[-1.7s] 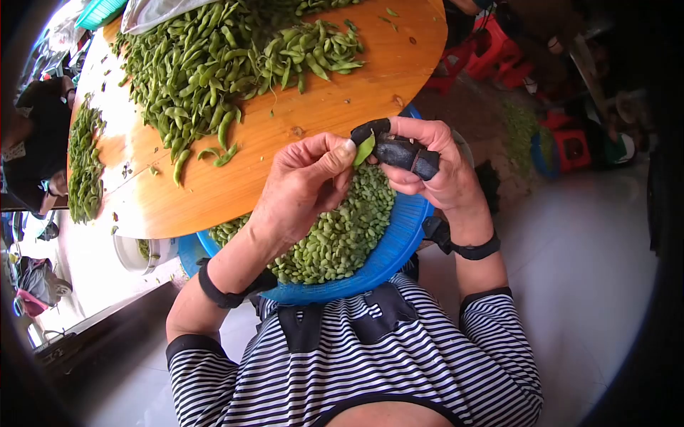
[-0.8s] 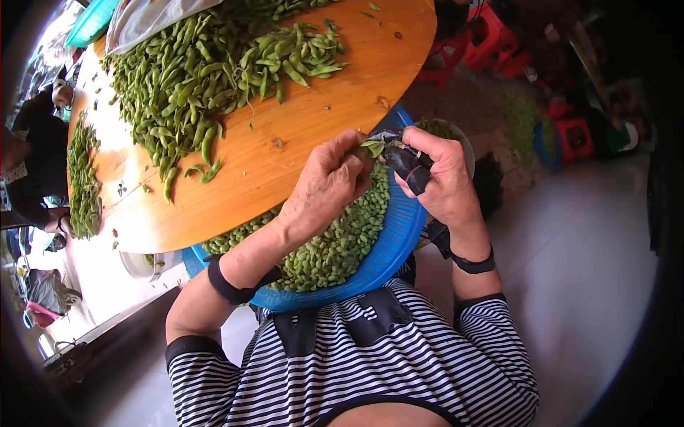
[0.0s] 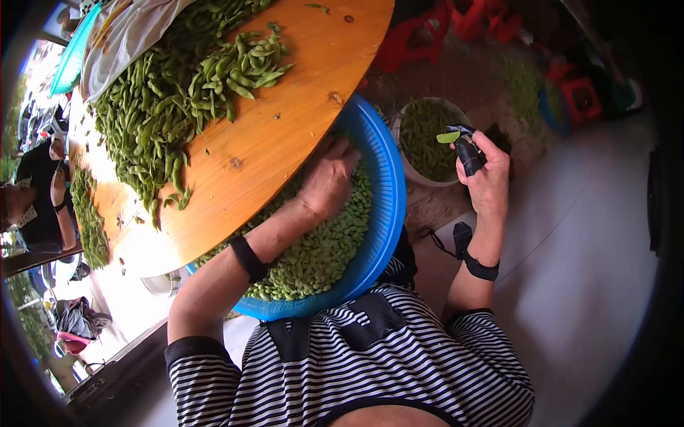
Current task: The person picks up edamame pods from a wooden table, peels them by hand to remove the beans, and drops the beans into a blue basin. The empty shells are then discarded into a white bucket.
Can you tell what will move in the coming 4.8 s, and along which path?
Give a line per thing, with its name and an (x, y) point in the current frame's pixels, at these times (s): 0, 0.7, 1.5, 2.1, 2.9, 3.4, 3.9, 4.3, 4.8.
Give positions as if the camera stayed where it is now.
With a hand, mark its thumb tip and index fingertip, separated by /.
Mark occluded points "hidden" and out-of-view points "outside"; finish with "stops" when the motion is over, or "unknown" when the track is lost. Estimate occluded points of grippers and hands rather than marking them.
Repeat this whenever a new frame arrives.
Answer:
green edamame pod: hidden hidden (278, 105) (277, 184) (277, 207) (271, 223) (285, 225) (315, 192) (360, 146)
left hand: (340, 173)/(354, 162) (301, 163)/(321, 148) (263, 119)/(272, 109) (268, 198)/(276, 200) (265, 205)/(274, 222) (264, 231)/(285, 228) (273, 249)/(289, 233) (253, 260)/(277, 248) (289, 153)/(306, 134)
right hand: (459, 146)/(456, 151) (463, 141)/(460, 138) (385, 147)/(375, 143) (291, 193)/(285, 189) (306, 223)/(307, 228) (300, 239)/(291, 217) (318, 235)/(316, 223) (454, 146)/(448, 124) (381, 153)/(392, 141)

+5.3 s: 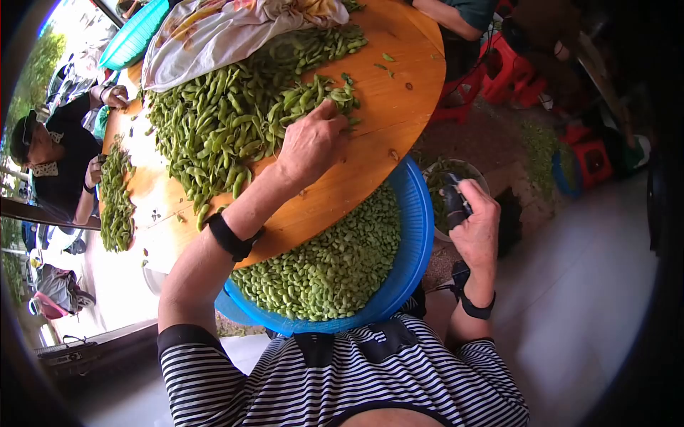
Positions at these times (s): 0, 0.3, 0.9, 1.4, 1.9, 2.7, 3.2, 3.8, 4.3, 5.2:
green edamame pod: (357, 164) (372, 192) (350, 226) (359, 240) (360, 243) (366, 240) (359, 231) (357, 232) (350, 242) hidden
left hand: (343, 134)/(342, 126) (362, 201)/(358, 201) (341, 235)/(333, 215) (355, 254)/(355, 233) (352, 249)/(347, 235) (360, 246)/(364, 228) (351, 231)/(359, 227) (343, 228)/(350, 226) (343, 233)/(357, 235) (312, 137)/(322, 126)
right hand: (449, 199)/(457, 191) (404, 233)/(397, 223) (371, 255)/(374, 250) (376, 253)/(379, 254) (378, 270)/(390, 258) (378, 259)/(377, 243) (368, 252)/(374, 233) (376, 241)/(369, 218) (370, 249)/(367, 229) (460, 200)/(462, 189)

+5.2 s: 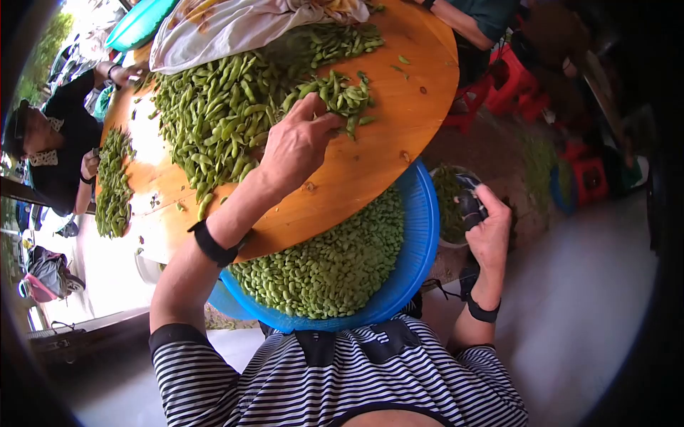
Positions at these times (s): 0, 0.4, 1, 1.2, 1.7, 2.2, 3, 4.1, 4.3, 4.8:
green edamame pod: hidden (384, 207) (378, 239) (371, 236) (365, 228) (358, 235) hidden hidden hidden hidden
green edamame pod: hidden (349, 130) (349, 130) (349, 130) (349, 130) (349, 130) hidden (377, 238) (377, 242) (374, 233)
left hand: (328, 132)/(339, 122) (375, 213)/(377, 217) (360, 237)/(366, 240) (373, 248)/(364, 240) (365, 233)/(373, 247) (351, 240)/(367, 228) (351, 136)/(342, 128) (368, 243)/(371, 243) (366, 244)/(373, 237) (371, 238)/(370, 224)
right hand: (468, 206)/(470, 196) (402, 238)/(398, 229) (405, 239)/(385, 238) (390, 249)/(390, 248) (387, 255)/(386, 240) (382, 258)/(379, 238) (484, 221)/(483, 202) (395, 247)/(395, 248) (398, 253)/(394, 256) (387, 259)/(389, 243)

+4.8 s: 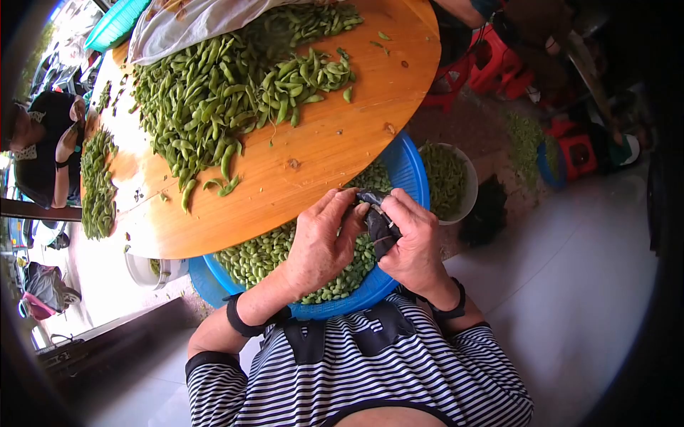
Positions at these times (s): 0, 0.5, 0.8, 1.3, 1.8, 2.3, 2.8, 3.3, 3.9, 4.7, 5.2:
green edamame pod: (363, 205) (364, 205) (359, 210) (353, 209) (362, 199) (368, 199) (376, 196) (390, 200) hidden hidden hidden
short green edamame pod: (347, 94) (347, 94) (347, 94) (347, 94) (347, 94) (347, 94) (347, 94) (347, 94) (360, 126) (380, 183) (382, 186)
left hand: (360, 209)/(358, 195) (354, 217)/(363, 202) (356, 219)/(363, 205) (351, 218)/(360, 208) (346, 213)/(356, 192) (342, 217)/(351, 220) (356, 199)/(357, 187) (383, 210)/(386, 212) (344, 99)/(347, 90) (370, 192)/(361, 186) (374, 191)/(363, 184)
right hand: (378, 232)/(379, 213) (381, 228)/(381, 210) (377, 237)/(374, 214) (373, 230)/(373, 212) (382, 210)/(388, 208) (398, 197)/(394, 200) (396, 207)/(404, 198) (410, 204)/(396, 200) (485, 180)/(485, 160) (403, 201)/(386, 201) (405, 201)/(387, 209)

